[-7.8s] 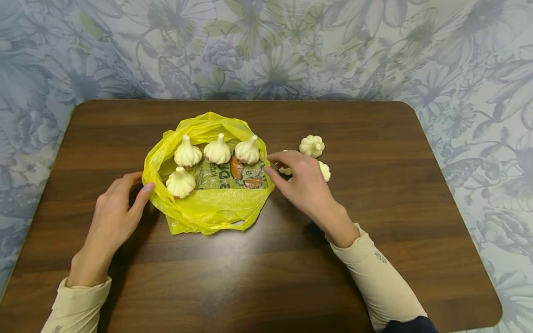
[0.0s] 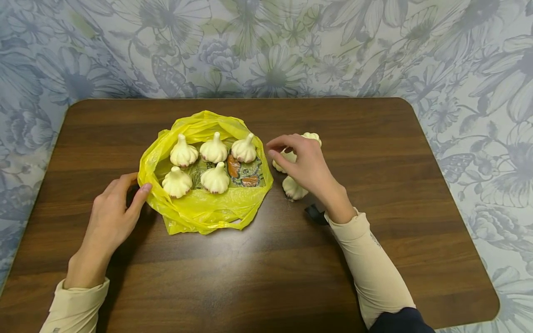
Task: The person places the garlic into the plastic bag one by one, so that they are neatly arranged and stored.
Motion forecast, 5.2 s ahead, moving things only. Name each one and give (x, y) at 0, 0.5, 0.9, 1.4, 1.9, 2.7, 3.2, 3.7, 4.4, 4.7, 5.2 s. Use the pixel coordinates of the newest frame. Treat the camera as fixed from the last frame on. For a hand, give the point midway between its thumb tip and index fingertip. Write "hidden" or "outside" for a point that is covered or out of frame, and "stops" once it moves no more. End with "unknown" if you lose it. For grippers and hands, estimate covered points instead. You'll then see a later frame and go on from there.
white garlic bulb: (294, 188) (294, 188) (294, 188) (295, 185) (297, 185) (294, 185) (282, 183) (260, 179) (247, 179) stops
right hand: (269, 150) (292, 151) (301, 159) (299, 170) (304, 172) (302, 171) (291, 170) (266, 166) (246, 168) (247, 165) (259, 152)

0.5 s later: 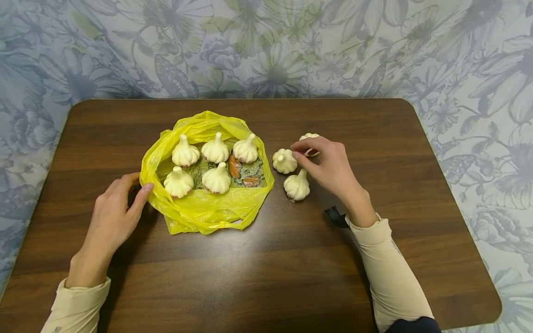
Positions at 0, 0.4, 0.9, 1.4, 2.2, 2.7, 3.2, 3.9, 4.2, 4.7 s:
white garlic bulb: (297, 186) (297, 186) (296, 185) (298, 185) (295, 185) (284, 183) (262, 179) (248, 179) stops
right hand: (293, 152) (303, 159) (300, 170) (305, 172) (304, 172) (293, 171) (267, 166) (248, 168) (249, 166) (260, 153)

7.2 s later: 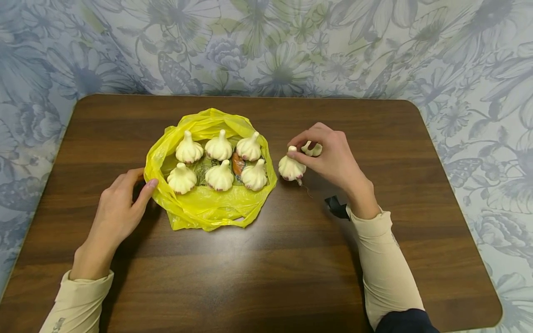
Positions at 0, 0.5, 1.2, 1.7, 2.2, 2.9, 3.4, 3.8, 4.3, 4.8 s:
white garlic bulb with purple marks: (291, 166) (274, 164) (237, 181) (213, 193) (202, 201) (202, 201) (200, 196) stops
right hand: (290, 151) (272, 149) (231, 164) (214, 178) (202, 190) (203, 187) (226, 163) (256, 147) (306, 134) (318, 140)

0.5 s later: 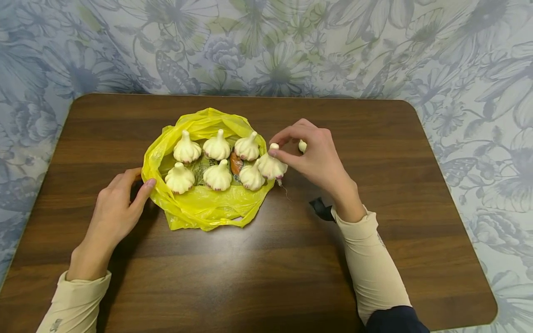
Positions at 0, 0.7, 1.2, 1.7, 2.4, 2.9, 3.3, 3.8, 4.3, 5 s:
white garlic bulb with purple marks: (272, 164) (236, 180) (212, 193) (200, 201) (200, 201) (198, 195) stops
right hand: (270, 148) (229, 164) (213, 178) (200, 190) (202, 186) (225, 163) (254, 146) (304, 133) (316, 139) (325, 134)

